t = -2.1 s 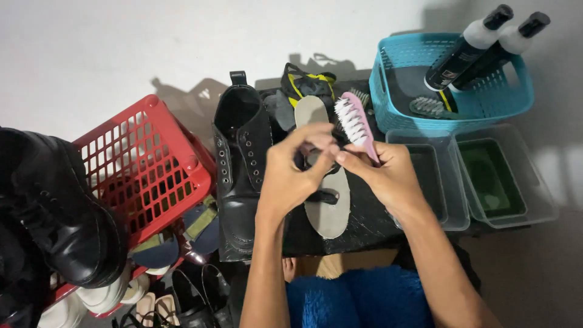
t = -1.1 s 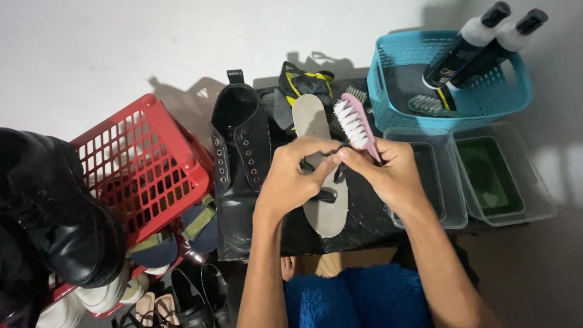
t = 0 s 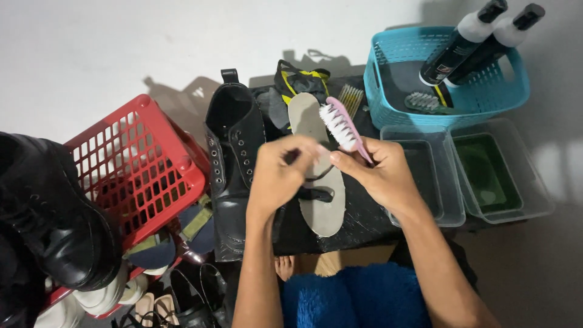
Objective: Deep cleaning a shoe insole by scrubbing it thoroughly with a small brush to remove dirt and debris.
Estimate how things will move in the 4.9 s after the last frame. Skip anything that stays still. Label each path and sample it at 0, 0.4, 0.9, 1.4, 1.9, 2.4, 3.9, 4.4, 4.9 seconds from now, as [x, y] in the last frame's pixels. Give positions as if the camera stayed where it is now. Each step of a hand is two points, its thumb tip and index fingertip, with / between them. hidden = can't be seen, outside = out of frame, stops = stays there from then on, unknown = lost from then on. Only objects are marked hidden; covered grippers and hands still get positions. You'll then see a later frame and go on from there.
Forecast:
pink scrub brush with white bristles: [344, 128] [334, 140] [340, 129] [346, 121] [350, 115] [356, 113] [467, 96] [405, 110] [369, 117]
black shoelace: [314, 178] [299, 152] [318, 174] [316, 164] [319, 175] [322, 175] [340, 134] [322, 133] [319, 130]
left hand: [319, 149]/[325, 157] [223, 119]/[238, 117] [300, 129]/[322, 129] [287, 150]/[315, 145] [271, 159]/[321, 139] [269, 157]/[324, 119] [290, 150]/[295, 146] [302, 140]/[293, 137] [298, 144]/[301, 157]
right hand: [329, 155]/[351, 176] [327, 166]/[348, 182] [331, 148]/[336, 161] [327, 151]/[341, 167] [332, 148]/[338, 152] [324, 149]/[336, 164] [421, 109]/[408, 109] [368, 121]/[366, 143] [340, 130]/[353, 167]

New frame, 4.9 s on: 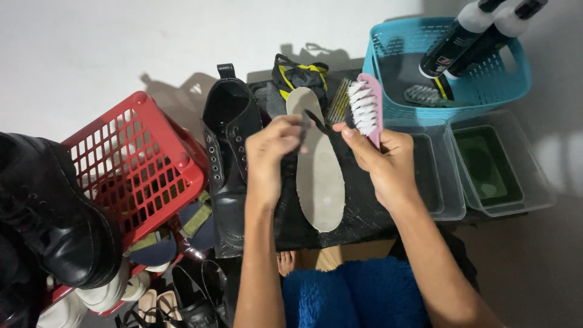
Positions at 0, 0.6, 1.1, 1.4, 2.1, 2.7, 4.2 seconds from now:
pink scrub brush with white bristles: [367, 109] [382, 96] [457, 85] [413, 91] [380, 101] [449, 88] [535, 92]
black shoelace: [316, 123] [321, 144] [335, 132] [296, 149] [330, 147] [325, 126] [331, 133]
left hand: [295, 139]/[299, 151] [301, 156]/[294, 168] [285, 168]/[278, 169] [262, 159]/[260, 169] [308, 148]/[300, 143] [285, 117]/[284, 146] [193, 135]/[218, 147]
right hand: [338, 123]/[351, 161] [358, 131]/[358, 122] [422, 133]/[398, 103] [366, 128]/[379, 144] [337, 138]/[343, 135] [390, 110]/[383, 109] [474, 101]/[468, 136]

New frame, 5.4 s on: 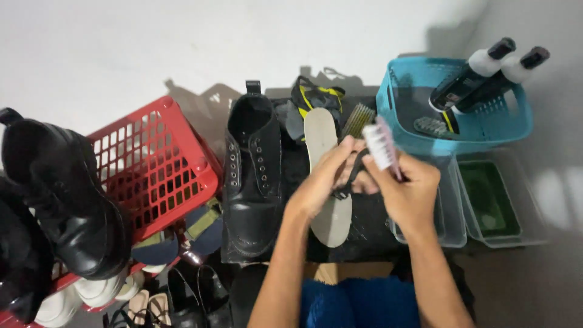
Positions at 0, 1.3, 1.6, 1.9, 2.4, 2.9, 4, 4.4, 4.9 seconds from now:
pink scrub brush with white bristles: [383, 149] [358, 147] [354, 150] [376, 135] [349, 152] [380, 137] [372, 148] [377, 145] [367, 146]
black shoelace: [351, 175] [314, 185] [318, 190] [332, 156] [326, 154] [322, 149] [332, 158] [348, 164] [343, 175]
left hand: [357, 141]/[375, 148] [336, 149]/[347, 156] [339, 153]/[348, 170] [320, 129]/[328, 162] [322, 132]/[334, 147] [273, 148]/[283, 156] [349, 144]/[350, 164] [363, 165]/[354, 172] [336, 140]/[346, 161]
right hand: [368, 153]/[378, 178] [339, 169]/[344, 166] [340, 167]/[365, 190] [351, 151]/[378, 182] [321, 175]/[351, 192] [353, 159]/[371, 180] [357, 165]/[379, 191] [366, 168]/[382, 189] [353, 161]/[376, 188]

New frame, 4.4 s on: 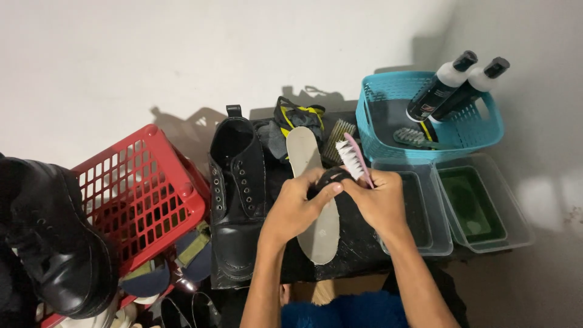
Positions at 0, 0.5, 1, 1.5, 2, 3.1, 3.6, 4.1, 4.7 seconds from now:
pink scrub brush with white bristles: [355, 159] [345, 161] [329, 170] [324, 173] [350, 154] [351, 152] [364, 142] [354, 143] [416, 188]
black shoelace: [328, 179] [324, 190] [310, 174] [299, 153] [308, 175] [330, 193] [342, 194] [344, 201] [311, 171]
left hand: [341, 180]/[333, 187] [315, 157]/[326, 177] [293, 142]/[313, 159] [282, 147]/[314, 138] [290, 153]/[303, 146] [340, 179]/[345, 200] [348, 185]/[354, 205] [358, 182]/[364, 198] [310, 159]/[325, 158]
right hand: [347, 182]/[362, 201] [332, 176]/[356, 201] [325, 178]/[336, 200] [325, 180]/[322, 178] [344, 168]/[341, 191] [337, 166]/[342, 196] [351, 160]/[359, 189] [348, 160]/[350, 182] [429, 193]/[435, 211]

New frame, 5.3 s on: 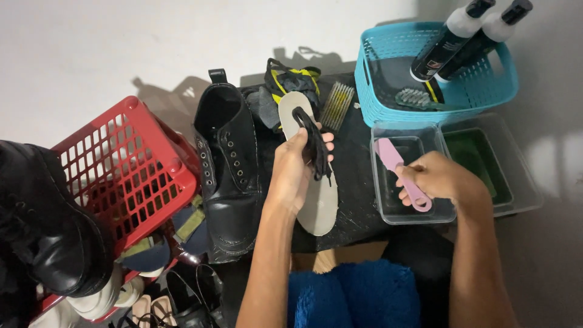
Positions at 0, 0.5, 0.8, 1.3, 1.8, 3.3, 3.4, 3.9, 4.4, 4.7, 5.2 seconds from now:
pink scrub brush with white bristles: [399, 169] [410, 149] [365, 148] [341, 181] [331, 182] [335, 153] [323, 162] [319, 169] [327, 163] [319, 180] [341, 143]
black shoelace: [313, 143] [313, 143] [314, 145] [305, 153] [301, 153] [297, 150] [291, 149] [290, 141] [289, 131] [291, 139] [290, 151]
left hand: [302, 130]/[323, 127] [305, 131]/[320, 124] [308, 125]/[326, 129] [304, 134]/[307, 142] [298, 129]/[300, 138] [290, 123]/[295, 136] [288, 123]/[291, 136] [289, 122]/[292, 136] [296, 126]/[300, 141] [296, 129]/[297, 142] [294, 133]/[296, 141]
right hand: [398, 169]/[399, 188] [428, 147]/[438, 179] [390, 160]/[391, 174] [358, 181]/[374, 199] [345, 182]/[356, 200] [357, 155]/[366, 181] [340, 165]/[354, 189] [334, 167]/[353, 199] [343, 161]/[368, 194] [334, 177]/[360, 205] [360, 147]/[383, 190]

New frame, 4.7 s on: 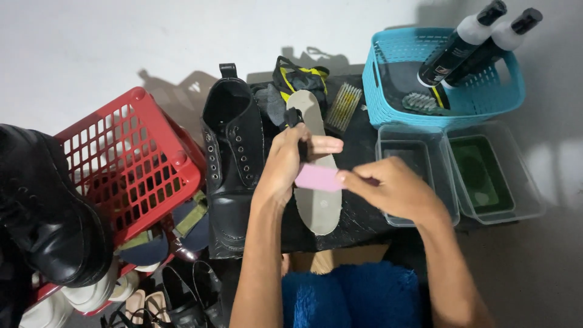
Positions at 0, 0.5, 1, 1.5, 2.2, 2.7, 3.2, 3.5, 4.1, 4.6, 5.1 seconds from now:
pink scrub brush with white bristles: [326, 179] [351, 142] [327, 117] [319, 134] [339, 131] [344, 130] [350, 123] [340, 130] [351, 122] [338, 135] [346, 118]
black shoelace: [300, 137] [298, 148] [308, 131] [312, 149] [308, 139] [306, 139] [311, 141] [309, 141] [308, 144] [309, 157] [317, 137]
left hand: [306, 127]/[306, 139] [304, 131]/[305, 138] [310, 139]/[315, 154] [309, 148]/[317, 165] [312, 150]/[316, 159] [310, 151]/[311, 159] [311, 150]/[310, 160] [312, 151]/[313, 160] [308, 140]/[317, 156] [310, 137]/[324, 141] [321, 135]/[327, 154]
right hand: [341, 176]/[366, 205] [371, 147]/[391, 191] [353, 109]/[360, 150] [329, 142]/[343, 161] [355, 142]/[349, 144] [354, 146]/[352, 144] [358, 134]/[357, 134] [350, 141]/[349, 139] [362, 134]/[359, 140] [353, 145]/[346, 152] [356, 134]/[352, 137]

